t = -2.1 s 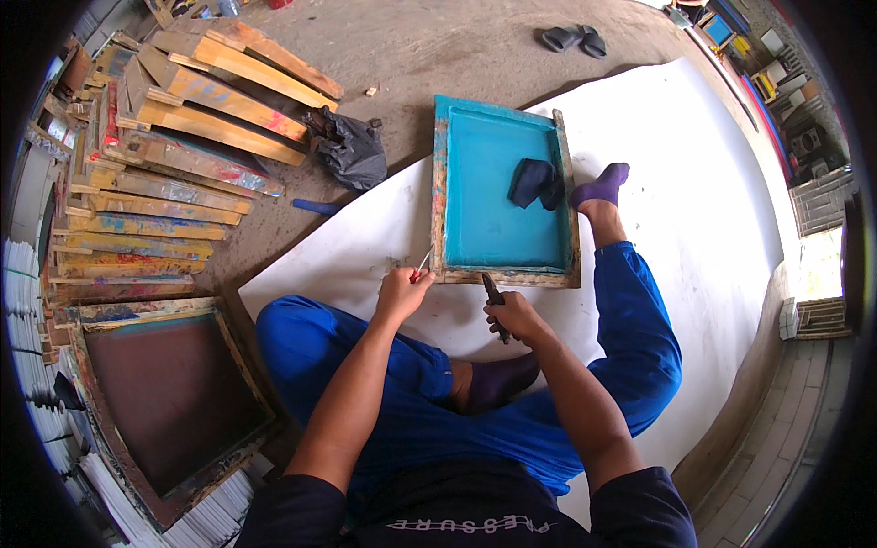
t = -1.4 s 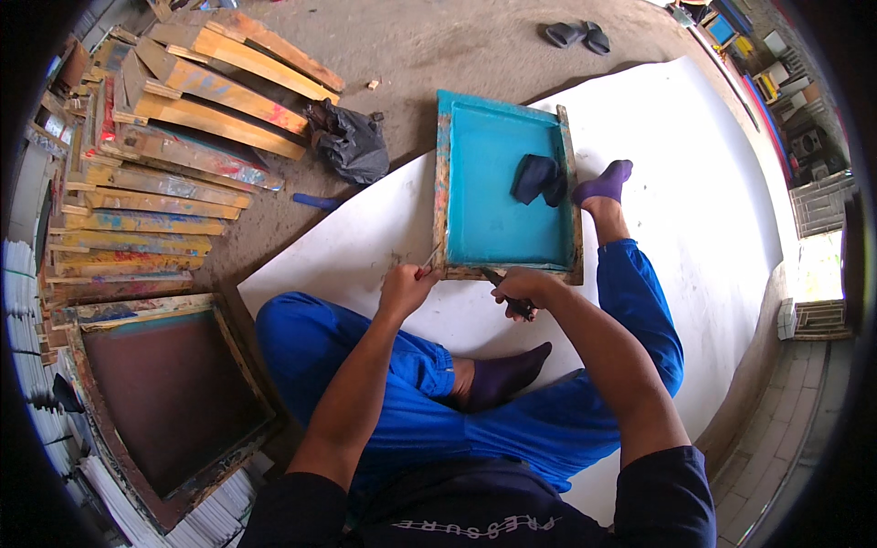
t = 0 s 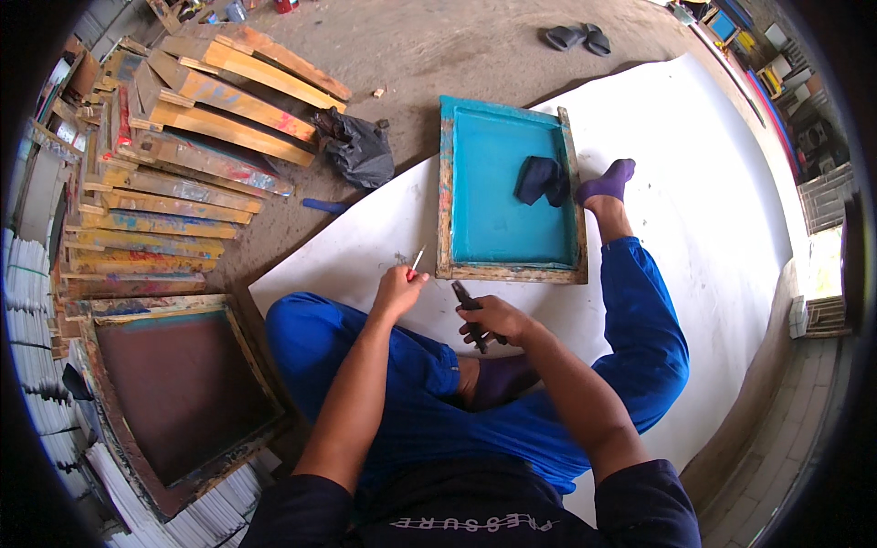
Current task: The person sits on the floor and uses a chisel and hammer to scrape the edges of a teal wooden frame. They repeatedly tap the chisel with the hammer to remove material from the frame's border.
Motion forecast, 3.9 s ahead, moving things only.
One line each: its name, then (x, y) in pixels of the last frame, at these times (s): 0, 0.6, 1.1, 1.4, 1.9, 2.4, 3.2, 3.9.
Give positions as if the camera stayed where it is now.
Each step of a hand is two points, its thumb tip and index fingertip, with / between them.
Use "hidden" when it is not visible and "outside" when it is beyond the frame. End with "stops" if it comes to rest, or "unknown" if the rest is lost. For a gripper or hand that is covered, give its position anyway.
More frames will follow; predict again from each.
red-handled screwdriver: (414, 266) (427, 264) (431, 269) (432, 269) (424, 268) (429, 271) (410, 264) (417, 265)
dark metal pliers: (469, 310) (493, 299) (492, 290) (485, 293) (486, 289) (486, 290) (445, 303) (494, 295)
left hand: (426, 275)/(414, 282) (436, 270)/(432, 265) (439, 279)/(428, 285) (438, 281)/(423, 290) (434, 276)/(418, 290) (437, 279)/(425, 291) (422, 270)/(420, 278) (429, 267)/(426, 276)
right hand: (460, 312)/(461, 319) (483, 300)/(493, 312) (486, 298)/(501, 311) (487, 298)/(498, 304) (489, 298)/(498, 302) (488, 294)/(497, 301) (436, 307)/(436, 311) (485, 294)/(490, 306)

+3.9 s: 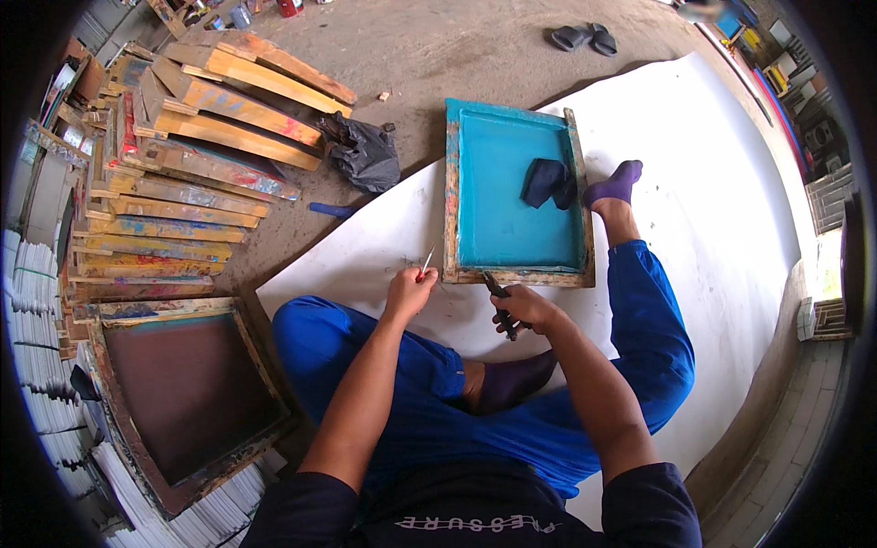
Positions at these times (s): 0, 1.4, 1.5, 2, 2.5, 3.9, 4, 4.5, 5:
red-handled screwdriver: (423, 269) (424, 268) (424, 269) (408, 262) (392, 259) (402, 266) (407, 265) (434, 275) (438, 279)
dark metal pliers: (500, 299) (477, 307) (463, 307) (446, 299) (442, 305) (466, 307) (483, 302) (491, 292) (484, 286)
left hand: (435, 271)/(432, 280) (440, 274)/(441, 280) (440, 274)/(441, 281) (424, 269)/(424, 277) (407, 258)/(407, 277) (410, 276)/(400, 285) (414, 277)/(407, 283) (434, 285)/(439, 276) (435, 290)/(437, 289)
right hand: (492, 298)/(496, 309) (475, 315)/(482, 311) (461, 318)/(466, 314) (439, 313)/(440, 311) (433, 313)/(439, 316) (459, 311)/(464, 317) (473, 307)/(477, 312) (483, 298)/(490, 304) (487, 299)/(499, 304)

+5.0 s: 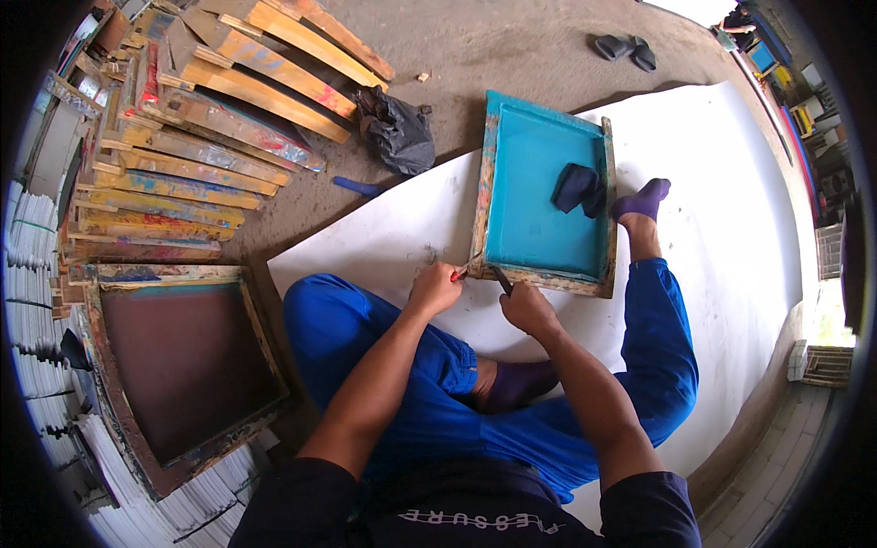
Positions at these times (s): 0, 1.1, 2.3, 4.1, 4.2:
red-handled screwdriver: (459, 271) (446, 261) (428, 245) (443, 266) (442, 266)
dark metal pliers: (504, 284) (468, 304) (503, 301) (475, 305) (473, 305)
left hand: (455, 282)/(457, 281) (460, 269)/(456, 279) (431, 258)/(421, 258) (461, 275)/(458, 286) (460, 275)/(457, 285)
right hand: (505, 297)/(516, 304) (458, 314)/(460, 316) (495, 303)/(496, 308) (475, 316)/(488, 317) (472, 317)/(485, 317)

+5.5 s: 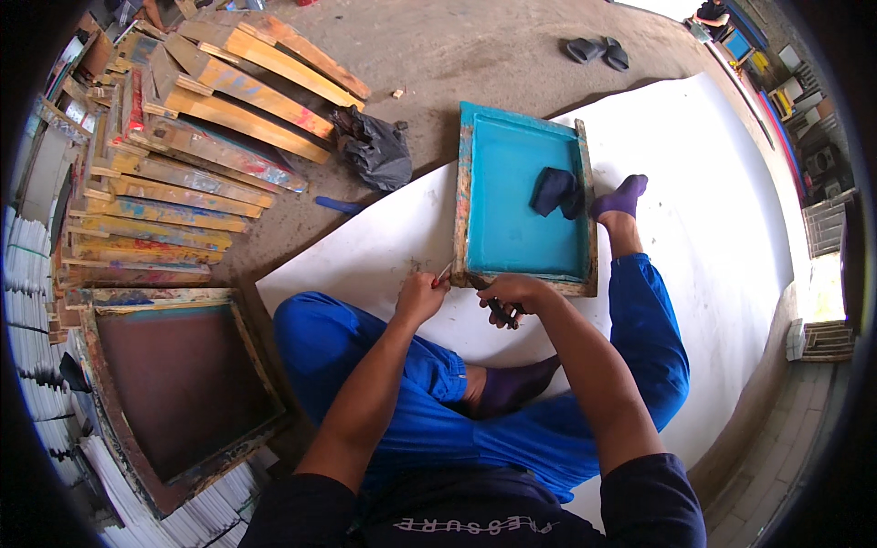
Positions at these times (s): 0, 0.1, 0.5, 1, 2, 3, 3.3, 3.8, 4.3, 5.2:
red-handled screwdriver: (440, 277) (441, 277) (443, 279) (423, 270) (413, 264) (426, 267) (423, 271) (406, 265) (441, 273) (440, 286)
dark metal pliers: (495, 301) (493, 299) (476, 293) (453, 307) (463, 307) (463, 297) (451, 309) (457, 306) (482, 306) (482, 314)
left hand: (448, 282)/(442, 283) (449, 285)/(444, 284) (450, 288)/(442, 289) (441, 282)/(438, 291) (428, 271)/(413, 284) (441, 272)/(427, 285) (443, 280)/(437, 291) (422, 276)/(411, 283) (445, 274)/(433, 280) (438, 283)/(432, 304)
right hand: (480, 296)/(486, 309) (480, 298)/(487, 311) (476, 300)/(487, 309) (448, 321)/(463, 324) (456, 303)/(448, 308) (460, 305)/(470, 313) (448, 318)/(460, 323) (449, 318)/(461, 321) (473, 314)/(481, 319) (473, 319)/(479, 326)

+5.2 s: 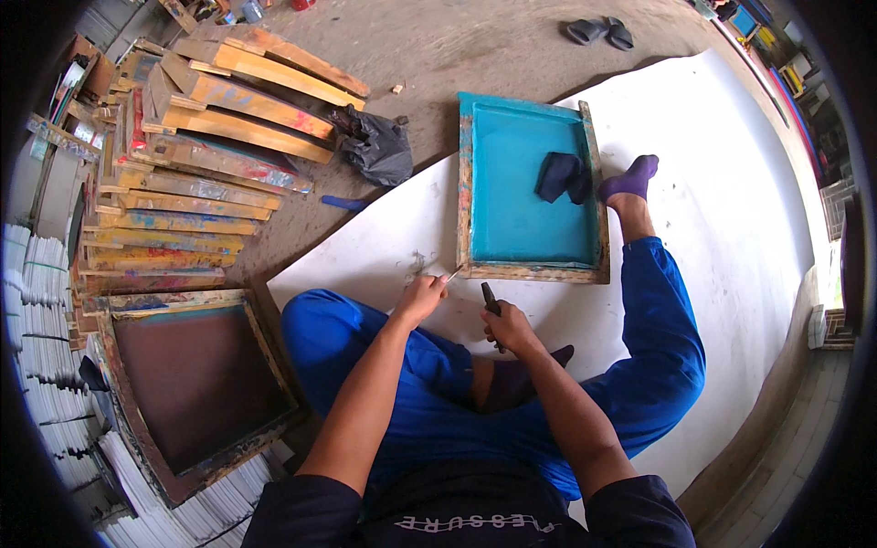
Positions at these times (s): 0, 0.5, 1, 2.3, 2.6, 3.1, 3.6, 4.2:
dark metal pliers: (492, 306) (493, 306) (492, 307) (489, 290) (491, 280) (492, 277) (486, 278) (481, 287)
right hand: (483, 310)/(489, 317) (485, 312)/(490, 315) (483, 312)/(489, 315) (481, 301)/(494, 305) (488, 292)/(505, 296) (498, 284)/(508, 292) (496, 288)/(504, 296) (481, 298)/(493, 300)

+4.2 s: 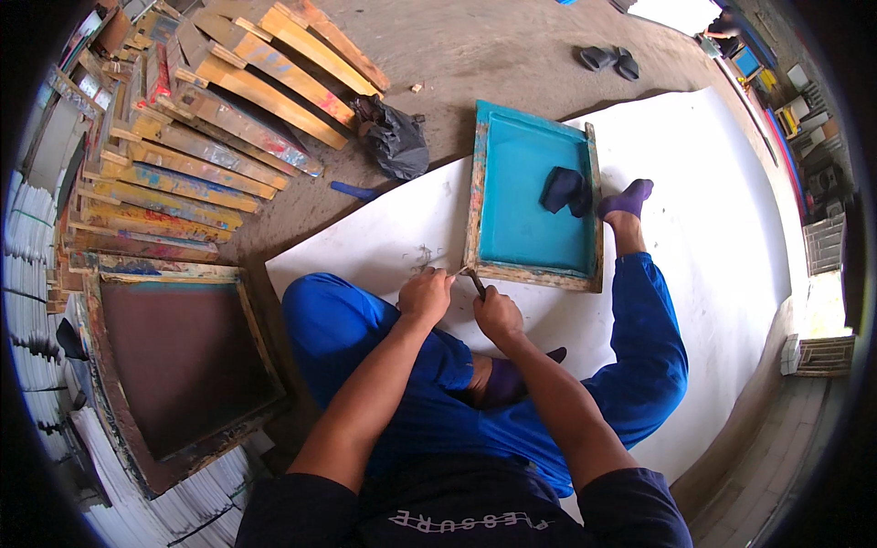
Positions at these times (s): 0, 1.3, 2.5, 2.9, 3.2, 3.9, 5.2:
red-handled screwdriver: (454, 275) (404, 247) (436, 259) (453, 246) (448, 245) (444, 242) (448, 264)
dark metal pliers: (480, 288) (433, 288) (544, 261) (548, 267) (546, 267) (533, 302) (593, 247)
teal wooden screen frame: (534, 196) (534, 196) (541, 199) (536, 194) (535, 193) (552, 223) (550, 223)
dark navy cloth: (565, 190) (565, 190) (565, 190) (565, 190) (565, 190) (565, 190) (582, 225)
left hand: (452, 277)/(442, 281) (417, 256)/(413, 266) (451, 264)/(439, 250) (473, 257)/(448, 237) (469, 258)/(447, 236) (462, 255)/(457, 247) (464, 277)/(459, 243)
right hand: (479, 298)/(489, 302) (426, 300)/(431, 303) (539, 286)/(553, 266) (553, 288)/(560, 272) (559, 282)/(559, 270) (534, 321)/(549, 307) (587, 259)/(596, 250)

